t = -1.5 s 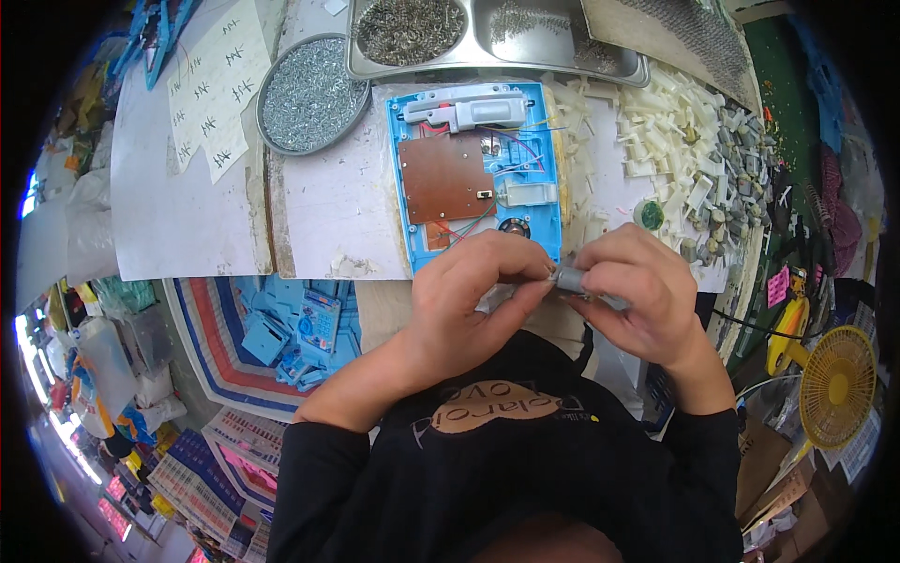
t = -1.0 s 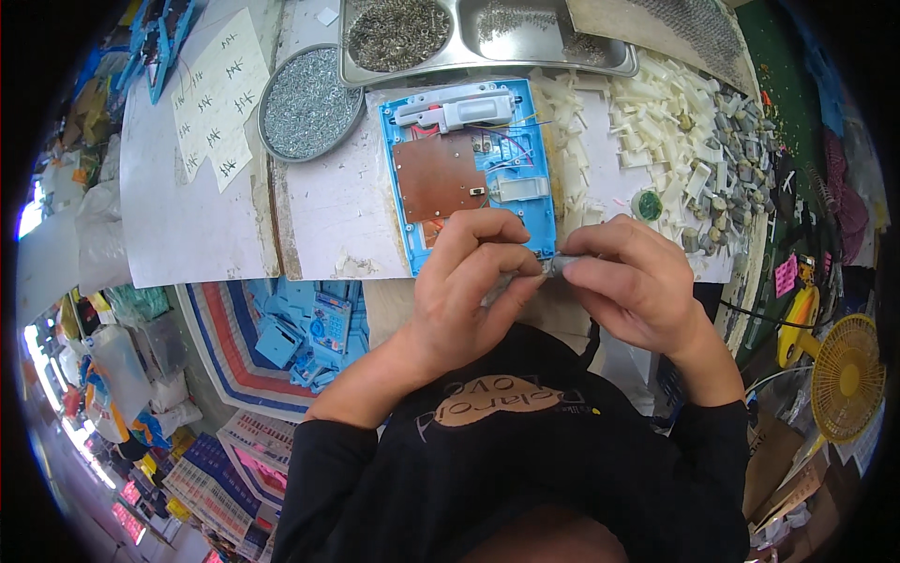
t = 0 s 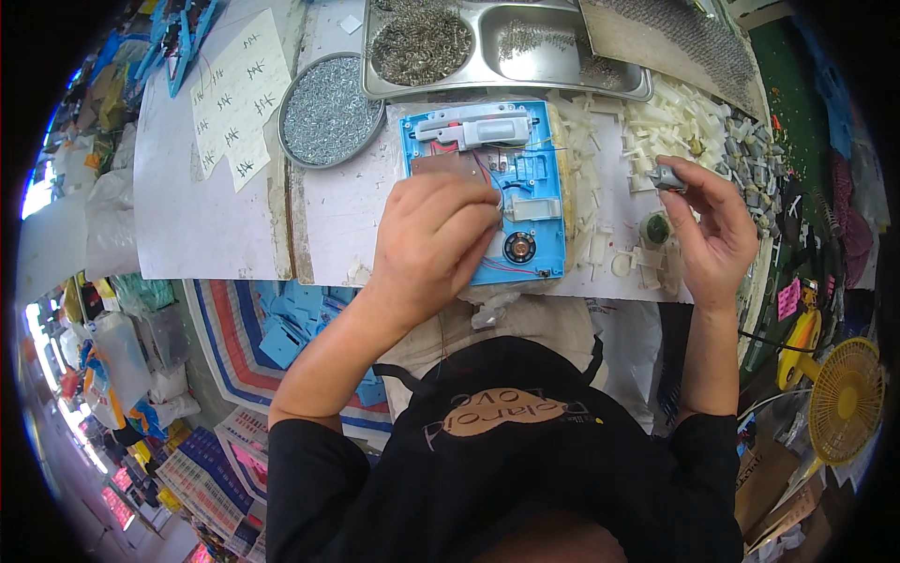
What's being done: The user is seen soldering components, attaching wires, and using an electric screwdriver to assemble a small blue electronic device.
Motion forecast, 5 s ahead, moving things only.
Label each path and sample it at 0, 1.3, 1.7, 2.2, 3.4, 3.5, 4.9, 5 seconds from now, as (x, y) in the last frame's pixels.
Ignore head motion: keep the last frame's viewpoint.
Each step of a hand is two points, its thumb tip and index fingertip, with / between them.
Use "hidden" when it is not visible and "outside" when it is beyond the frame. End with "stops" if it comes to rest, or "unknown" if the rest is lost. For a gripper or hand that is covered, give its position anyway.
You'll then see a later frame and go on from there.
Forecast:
small silver motor: (669, 177) (536, 166) (531, 163) (523, 163) (529, 164) (530, 165) (538, 164) (538, 164)
left hand: (488, 229)/(491, 215) (464, 196)/(480, 176) (493, 182)/(501, 165) (415, 158)/(403, 152) (489, 164)/(488, 155) (491, 166)/(491, 157) (519, 180)/(519, 167) (520, 180)/(518, 170)
right hand: (665, 198)/(675, 167) (552, 180)/(549, 154) (560, 174)/(555, 141) (543, 163)/(546, 152) (547, 176)/(549, 154) (548, 177)/(550, 155) (651, 266)/(657, 238) (634, 262)/(641, 232)

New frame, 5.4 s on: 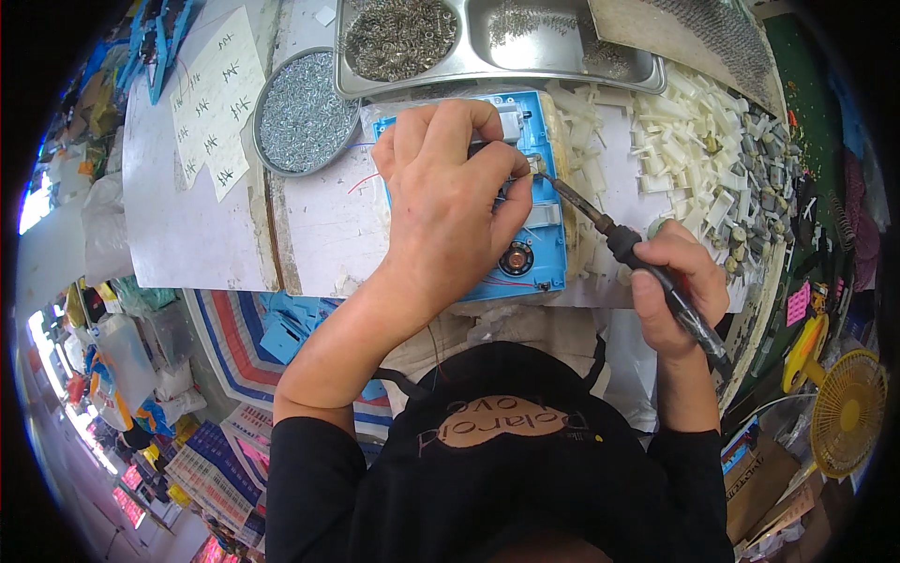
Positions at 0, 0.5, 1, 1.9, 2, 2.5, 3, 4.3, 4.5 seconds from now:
black soldering iron: (640, 262) (660, 270) (676, 270) (650, 254) (641, 247) (631, 245) (652, 255) (570, 137) (531, 118)
left hand: (516, 183)/(512, 174) (515, 181)/(512, 172) (515, 184)/(510, 177) (517, 173)/(512, 170) (513, 173)/(516, 164) (516, 170)/(518, 170) (514, 167)/(519, 165) (485, 166)/(479, 159) (474, 161)/(462, 154)
right hand: (629, 275)/(641, 244) (646, 285)/(662, 257) (661, 291)/(683, 262) (630, 266)/(650, 239) (622, 259)/(641, 232) (614, 255)/(630, 230) (635, 268)/(654, 242) (541, 180)/(542, 111) (499, 150)/(490, 86)

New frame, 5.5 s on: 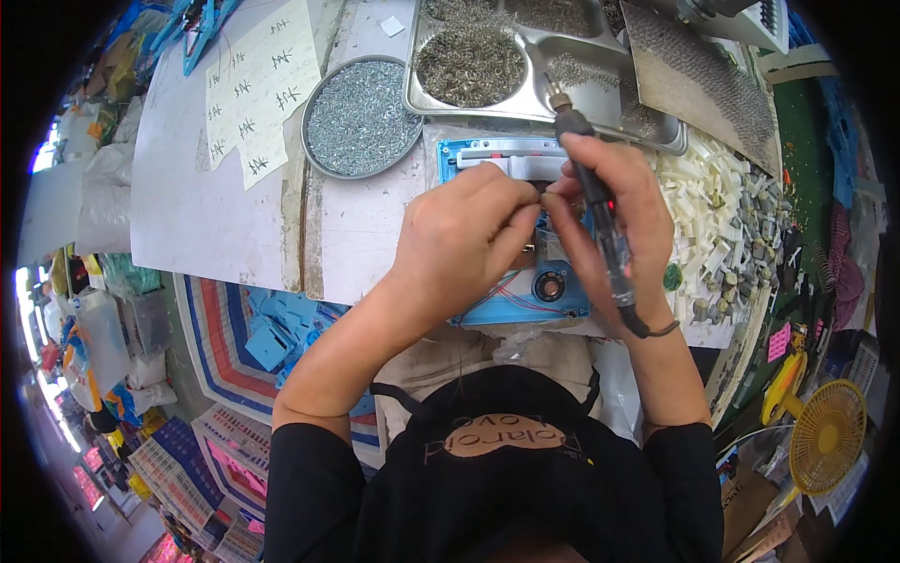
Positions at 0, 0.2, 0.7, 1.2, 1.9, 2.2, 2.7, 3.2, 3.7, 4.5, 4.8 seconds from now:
black soldering iron: (589, 169) (644, 176) (642, 213) (594, 170) (645, 187) (643, 276) (617, 273) (614, 273) (630, 270) (620, 262) (624, 265)
left hand: (522, 211)/(526, 199) (521, 206)/(514, 197) (512, 207)/(506, 197) (526, 209)/(521, 197) (518, 197)/(510, 193) (517, 201)/(506, 198) (516, 200)/(503, 195) (508, 194)/(502, 194) stops
right hand: (555, 196)/(566, 141) (598, 208)/(628, 155) (608, 240)/(638, 191) (548, 195)/(572, 131) (602, 211)/(633, 167) (614, 285)/(648, 256) (593, 276)/(614, 252) (595, 277)/(606, 260) (612, 276)/(627, 251) (599, 263)/(611, 239) (604, 270)/(618, 244)

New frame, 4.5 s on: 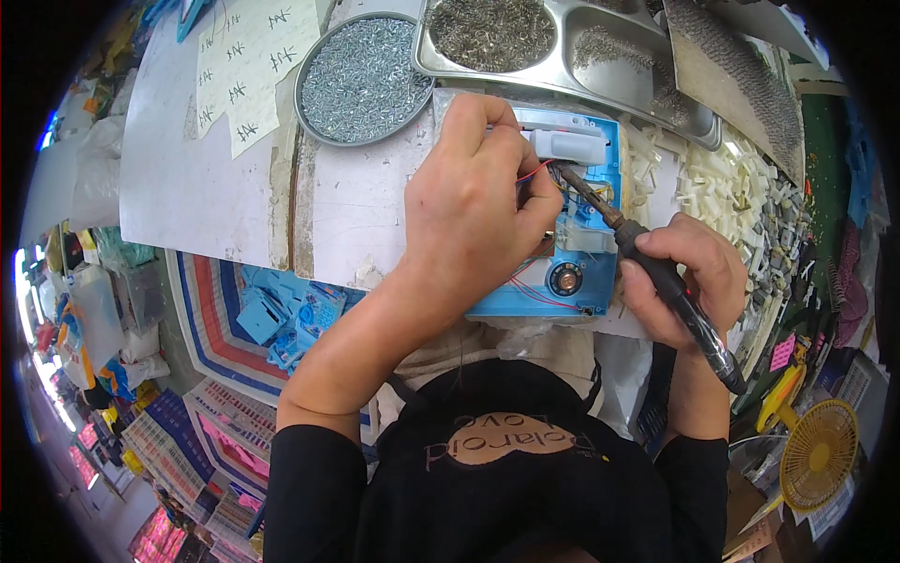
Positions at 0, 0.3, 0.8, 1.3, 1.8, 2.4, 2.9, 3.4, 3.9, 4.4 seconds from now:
black soldering iron: (650, 260) (654, 265) (674, 271) (721, 292) (718, 297) (731, 328) (676, 331) (668, 325) (686, 330) (688, 335)
left hand: (533, 169)/(522, 168) (530, 169)/(522, 166) (534, 174)/(521, 167) (558, 249)/(578, 215) (551, 237)/(557, 227) (549, 243)/(555, 233) (551, 257)/(563, 246) (551, 257)/(563, 247) (551, 259)/(563, 249) (552, 267)/(567, 257)
right hand: (624, 259)/(644, 235) (629, 267)/(651, 241) (646, 273)/(672, 248) (699, 301)/(733, 280) (695, 283)/(721, 266) (719, 339)/(739, 308) (658, 340)/(677, 312) (649, 335)/(665, 306) (668, 339)/(686, 308) (668, 344)/(687, 313)

